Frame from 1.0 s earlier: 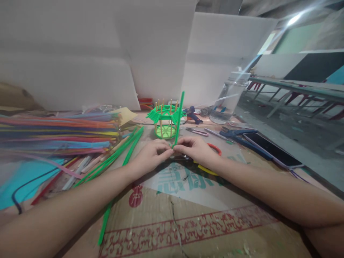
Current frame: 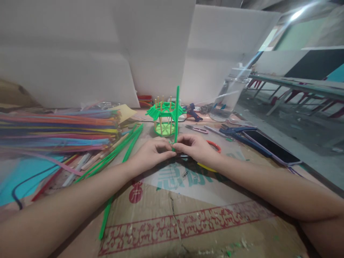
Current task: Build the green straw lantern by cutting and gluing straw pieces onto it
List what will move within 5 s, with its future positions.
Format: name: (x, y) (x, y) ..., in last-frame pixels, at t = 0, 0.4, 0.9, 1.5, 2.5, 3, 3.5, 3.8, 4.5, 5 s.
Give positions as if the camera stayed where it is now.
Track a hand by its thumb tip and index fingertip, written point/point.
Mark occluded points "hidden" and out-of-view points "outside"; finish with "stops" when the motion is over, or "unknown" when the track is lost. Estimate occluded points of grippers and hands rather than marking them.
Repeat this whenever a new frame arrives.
green straw: (177, 115) (182, 114) (180, 115) (183, 115) (180, 113) (177, 96) (172, 91) (184, 105) (189, 108) (188, 108)
scissors with yellow and red handles: (196, 161) (196, 161) (196, 161) (196, 161) (192, 155) (205, 137) (207, 138) (202, 147) (203, 150) (203, 150)
left hand: (176, 154)/(174, 156) (174, 147)/(173, 154) (175, 148)/(171, 154) (175, 149)/(173, 154) (173, 145)/(167, 153) (168, 134)/(162, 142) (167, 131)/(162, 138) (174, 142)/(169, 149) (175, 144)/(173, 149) (175, 145)/(172, 151)
right hand: (172, 146)/(175, 149) (172, 143)/(176, 146) (172, 144)/(175, 147) (173, 145)/(176, 148) (203, 159)/(187, 150) (202, 146)/(196, 135) (207, 148)/(198, 140) (200, 161)/(195, 150) (199, 165)/(195, 153) (205, 166)/(194, 154)

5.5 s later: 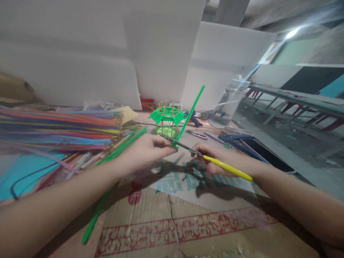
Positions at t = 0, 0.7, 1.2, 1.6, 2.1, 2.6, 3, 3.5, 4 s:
green straw: (189, 115) (181, 123) (184, 142) (184, 142) (178, 146) (191, 136) (181, 131) (185, 136) (185, 134)
scissors with yellow and red handles: (203, 156) (202, 155) (191, 158) (189, 159) (189, 163) stops
left hand: (176, 150)/(173, 154) (177, 150)/(172, 156) (168, 145)/(167, 149) (165, 141)/(164, 147) (165, 141)/(164, 144) (175, 154)/(174, 158) (173, 150)/(174, 154) (174, 153)/(173, 157) (174, 154)/(173, 158)
right hand: (205, 171)/(195, 159) (199, 167)/(196, 160) (196, 162)/(182, 152) (192, 159)/(187, 156) (184, 144)/(182, 147) (191, 147)/(186, 146) (183, 148)/(183, 148) (175, 151)/(176, 153) (175, 152)/(177, 154)

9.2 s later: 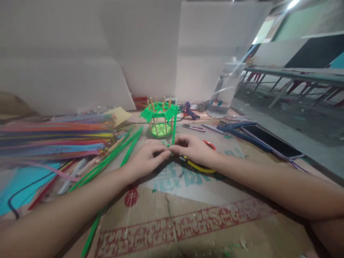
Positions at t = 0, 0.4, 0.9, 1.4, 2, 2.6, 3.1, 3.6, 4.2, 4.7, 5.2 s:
green straw: (175, 126) (175, 126) (173, 124) (171, 124) (174, 126) (178, 124) (181, 128) (182, 128) (181, 126) (178, 125) (175, 125)

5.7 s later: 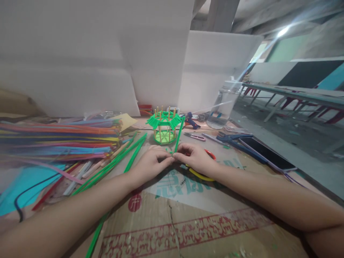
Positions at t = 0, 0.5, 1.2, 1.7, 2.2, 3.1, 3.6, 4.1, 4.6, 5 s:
green straw: (180, 135) (175, 135) (184, 131) (163, 104) (166, 111) (173, 119) (178, 120) (176, 121) (169, 126) (167, 137)
scissors with yellow and red handles: (188, 167) (187, 162) (192, 153) (199, 143) (199, 144) (194, 152) (194, 152) (195, 152) (194, 154) (192, 151)
left hand: (175, 159)/(173, 165) (173, 157)/(170, 166) (175, 157)/(172, 166) (159, 134)/(156, 144) (160, 138)/(154, 148) (167, 147)/(164, 154) (166, 149)/(164, 156) (166, 150)/(166, 156) (167, 150)/(165, 156) (167, 152)/(158, 162)
right hand: (172, 156)/(176, 159) (200, 166)/(186, 156) (192, 160)/(182, 152) (206, 155)/(191, 145) (204, 156)/(190, 147) (198, 167)/(187, 155) (199, 170)/(187, 156) (197, 170)/(188, 156) (192, 166)/(188, 159) (189, 162)/(187, 155)

